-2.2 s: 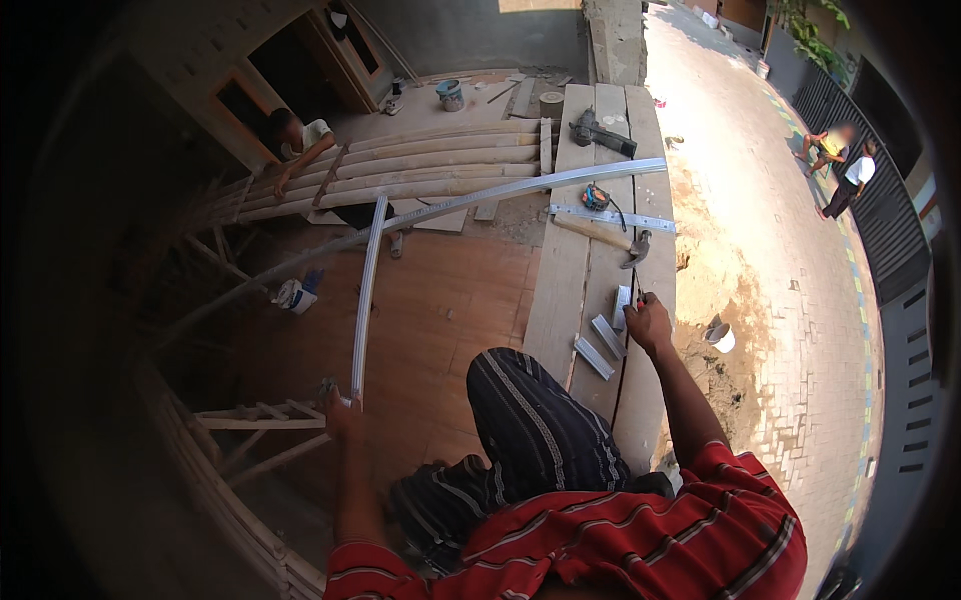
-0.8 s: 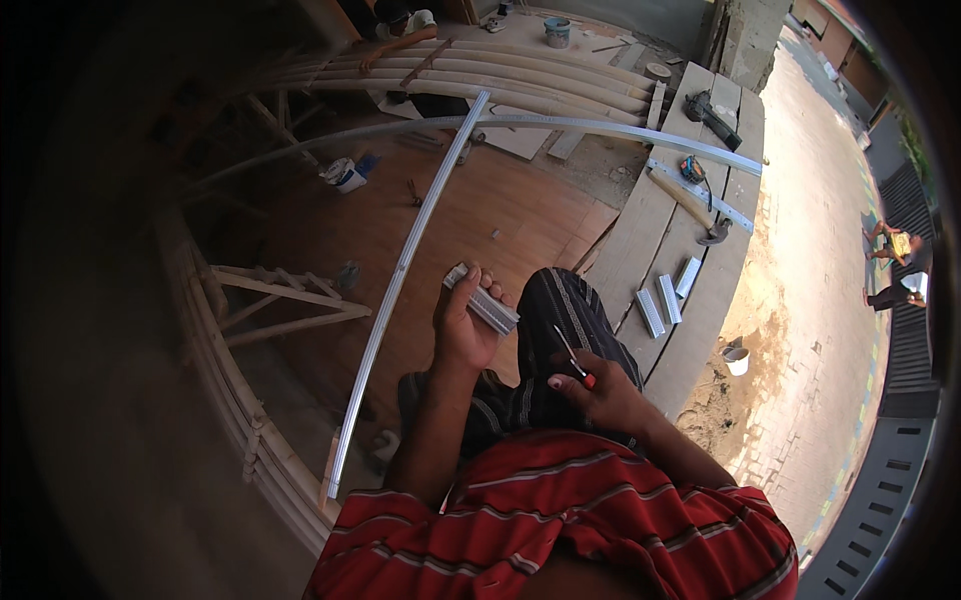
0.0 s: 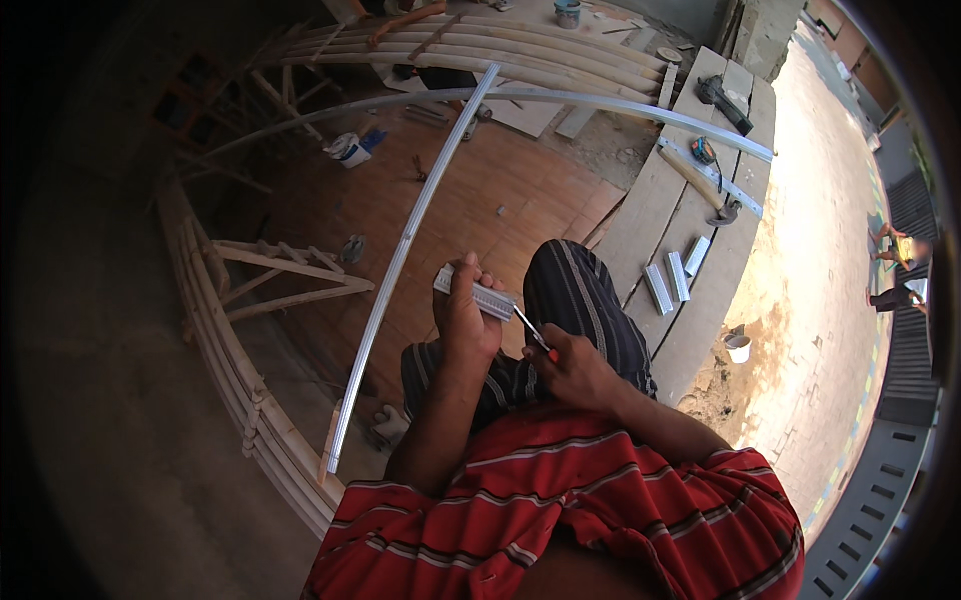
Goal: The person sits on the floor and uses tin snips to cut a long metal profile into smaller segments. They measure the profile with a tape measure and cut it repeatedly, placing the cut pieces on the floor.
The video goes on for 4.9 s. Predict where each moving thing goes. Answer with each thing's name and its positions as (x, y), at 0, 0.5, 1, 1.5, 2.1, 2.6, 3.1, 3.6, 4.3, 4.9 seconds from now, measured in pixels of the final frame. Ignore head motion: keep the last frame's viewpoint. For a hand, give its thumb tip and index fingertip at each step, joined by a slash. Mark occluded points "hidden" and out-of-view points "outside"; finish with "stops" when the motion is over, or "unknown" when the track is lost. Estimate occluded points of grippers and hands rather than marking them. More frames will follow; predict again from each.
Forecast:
red-handled tin snips: (545, 346) (540, 350) (526, 354) (516, 357) (520, 360) (521, 356) (508, 349) stops
short silver metal profile piece: (476, 292) (474, 297) (466, 294) (466, 300) (468, 304) (456, 295) stops
left hand: (470, 255)/(466, 267) (472, 263)/(468, 274) (459, 256)/(459, 268) (458, 258)/(471, 269) (460, 264)/(471, 273) (449, 258)/(453, 268) (420, 259)/(429, 275) (422, 261)/(429, 280) (431, 269)/(434, 285) (410, 252)/(437, 266)
right hand: (529, 351)/(542, 349) (523, 351)/(539, 355) (518, 368)/(524, 370) (509, 374)/(519, 375) (506, 373)/(514, 376) (512, 369)/(525, 381) (501, 364)/(514, 370) (498, 356)/(510, 358) (497, 355)/(515, 365) (500, 362)/(515, 374)

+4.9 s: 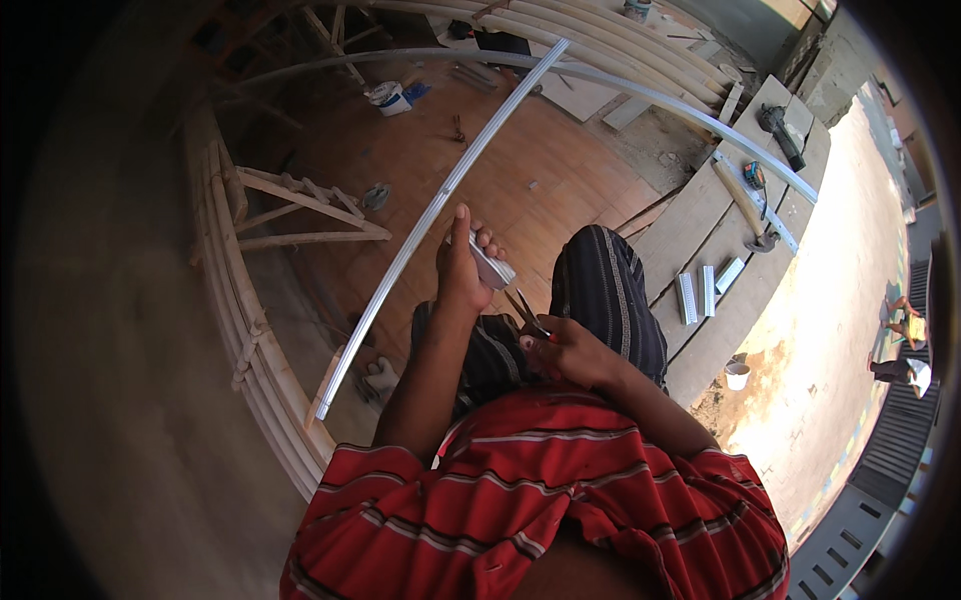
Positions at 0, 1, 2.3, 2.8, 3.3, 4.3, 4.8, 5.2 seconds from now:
short silver metal profile piece: (485, 262) (496, 277) (471, 257) (471, 261) (472, 264) (478, 282) (476, 281) (458, 265)
left hand: (452, 206)/(476, 226) (475, 223)/(502, 249) (462, 223)/(458, 233) (466, 226)/(461, 240) (455, 223)/(455, 236) (473, 241)/(475, 250) (475, 244)/(475, 252) (439, 228)/(447, 240)
right hand: (524, 338)/(535, 353) (522, 350)/(531, 354) (511, 325)/(523, 324) (512, 321)/(525, 327) (506, 331)/(517, 336) (505, 350)/(518, 359) (515, 329)/(524, 347) (512, 324)/(518, 334)

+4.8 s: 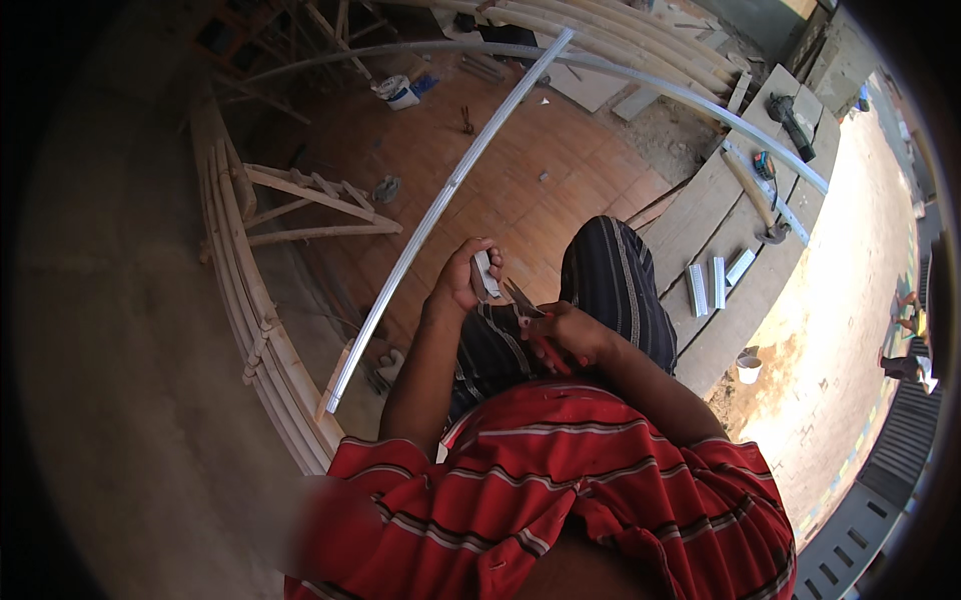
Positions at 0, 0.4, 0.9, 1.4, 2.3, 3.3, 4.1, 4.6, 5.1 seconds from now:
short silver metal profile piece: (485, 273) (466, 257) (480, 260) (479, 262) (473, 256) (488, 275) (476, 248) (491, 255) (483, 255)
left hand: (483, 236)/(483, 244) (446, 220)/(455, 233) (465, 219)/(467, 238) (470, 224)/(466, 239) (460, 215)/(459, 228) (476, 233)/(478, 243) (473, 242)/(465, 224) (491, 241)/(486, 230) (469, 230)/(476, 229)
right hand: (523, 320)/(532, 339) (521, 316)/(526, 326) (518, 318)/(530, 327) (520, 316)/(534, 325) (519, 333)/(530, 349) (516, 339)/(528, 347) (523, 316)/(536, 317) (529, 326)/(545, 328) (530, 319)/(546, 326)

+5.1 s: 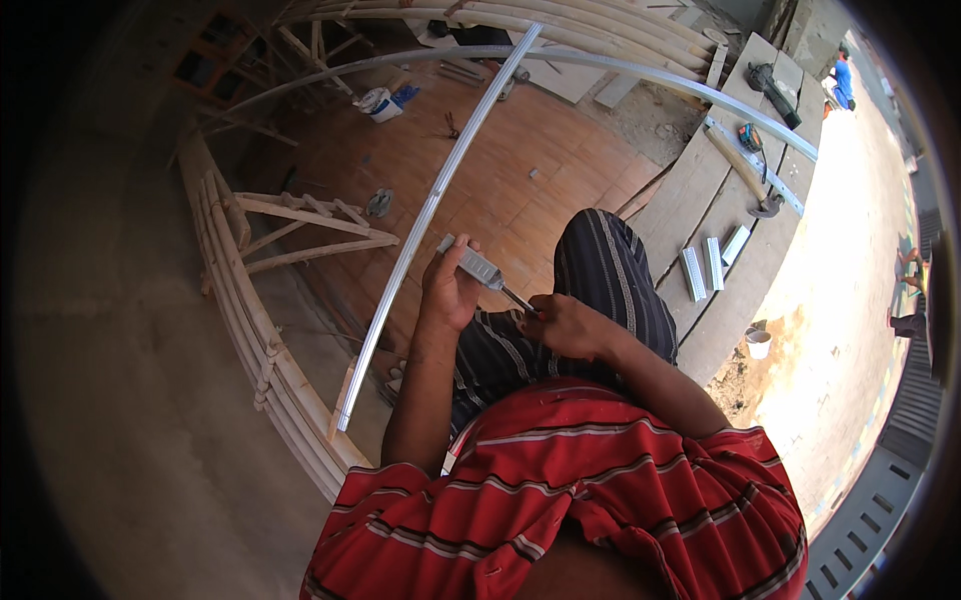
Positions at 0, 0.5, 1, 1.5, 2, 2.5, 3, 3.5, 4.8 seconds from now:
red-handled tin snips: (533, 310) (538, 310) (562, 295) (542, 351) (530, 346) (488, 366) (478, 381) (533, 217) (521, 324)
short silver metal profile piece: (471, 262) (485, 277) (488, 264) (415, 264) (405, 285) (373, 293) (379, 302) (417, 282) (472, 301)
left hand: (455, 240)/(461, 238) (467, 255)/(477, 256) (459, 250)/(486, 255) (391, 258)/(411, 254) (383, 280)/(399, 276) (353, 294)/(363, 287) (358, 299)/(374, 292) (392, 297)/(414, 282) (482, 276)/(470, 287)
right hand: (522, 323)/(541, 327) (530, 325)/(538, 331) (544, 302)/(532, 304) (550, 384)/(538, 376) (546, 366)/(538, 357) (509, 380)/(496, 374) (505, 383)/(492, 376) (526, 243)/(532, 224) (532, 342)/(529, 323)

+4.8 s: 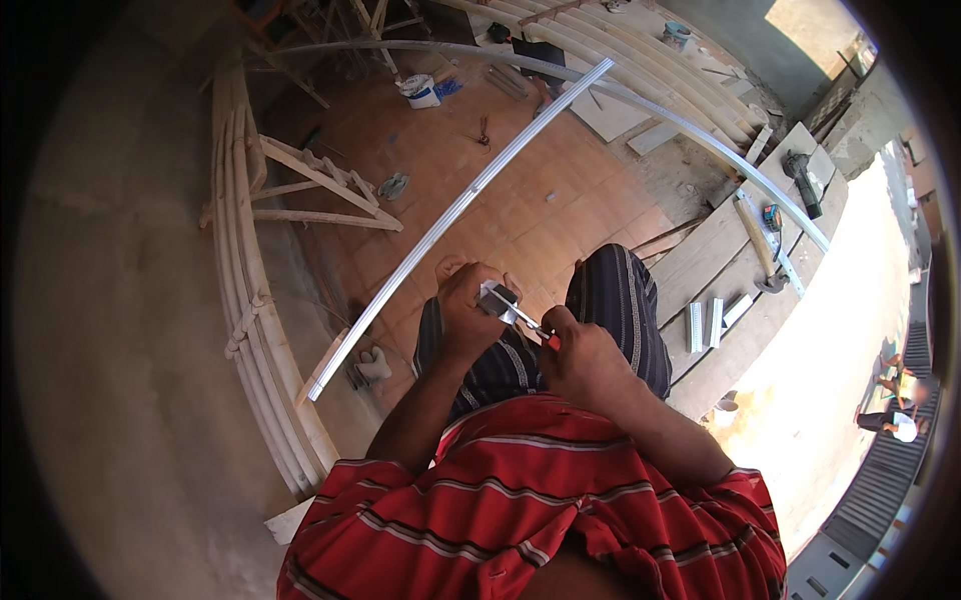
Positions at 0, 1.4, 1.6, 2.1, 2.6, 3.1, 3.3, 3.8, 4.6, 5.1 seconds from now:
red-handled tin snips: (542, 333) (591, 332) (587, 335) (575, 351) (569, 356) (601, 338) (598, 326) (584, 340) (594, 331) (593, 332)
short silver metal profile piece: (497, 300) (513, 290) (513, 303) (512, 325) (520, 331) (526, 317) (533, 332) (528, 336) (533, 330) (538, 311)
left hand: (511, 279)/(500, 286) (536, 312)/(523, 294) (539, 322)/(523, 312) (529, 345)/(523, 326) (532, 349)/(529, 330) (546, 343)/(530, 329) (551, 352)/(545, 341) (541, 349)/(554, 333) (544, 343)/(552, 336) (549, 326)/(539, 298)
right hand: (549, 352)/(549, 334) (566, 350)/(568, 348) (560, 353)/(571, 353) (578, 364)/(576, 351) (572, 370)/(570, 357) (584, 350)/(586, 336) (588, 339)/(590, 311) (574, 363)/(574, 339) (573, 356)/(582, 339) (574, 355)/(581, 335)

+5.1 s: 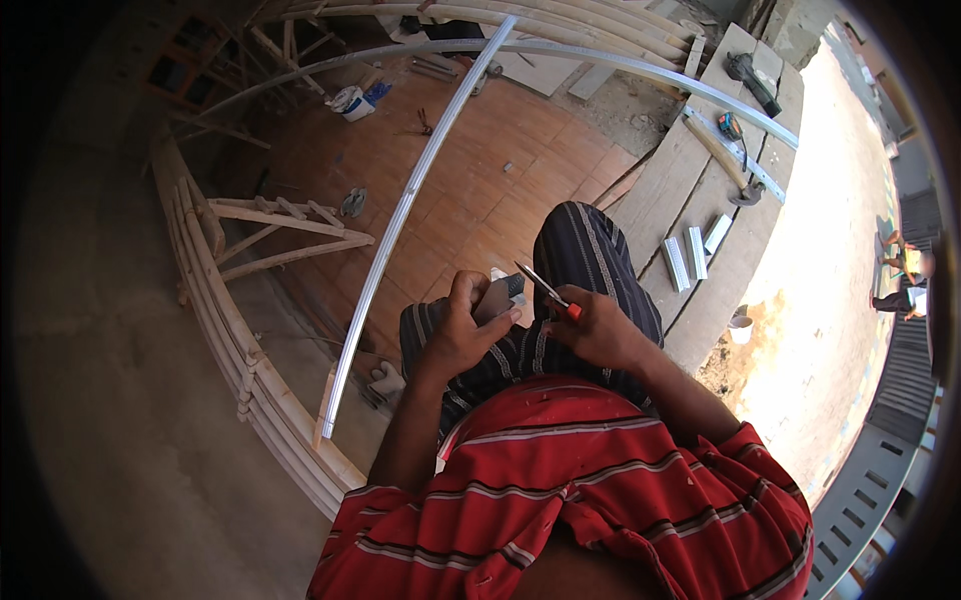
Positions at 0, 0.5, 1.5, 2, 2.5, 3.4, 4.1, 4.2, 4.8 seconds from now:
red-handled tin snips: (563, 303) (561, 303) (560, 302) (550, 303) (584, 283) (607, 308) (561, 328) (567, 329) (589, 304)
short silver metal profile piece: (499, 298) (504, 304) (506, 301) (499, 301) (499, 265) (509, 314) (530, 321) (526, 325) (521, 316)
left hand: (514, 311)/(496, 284) (524, 322)/(488, 295) (525, 320)/(492, 293) (523, 322)/(490, 294) (531, 271)/(516, 269) (534, 336)/(522, 317) (539, 340)/(532, 310) (537, 342)/(530, 313) (541, 338)/(525, 330)
right hand: (548, 332)/(552, 309) (553, 330)/(559, 306) (554, 326)/(560, 304) (548, 324)/(557, 310) (573, 315)/(587, 310) (574, 342)/(575, 321) (574, 354)/(578, 333) (574, 354)/(579, 333) (586, 340)/(588, 331)

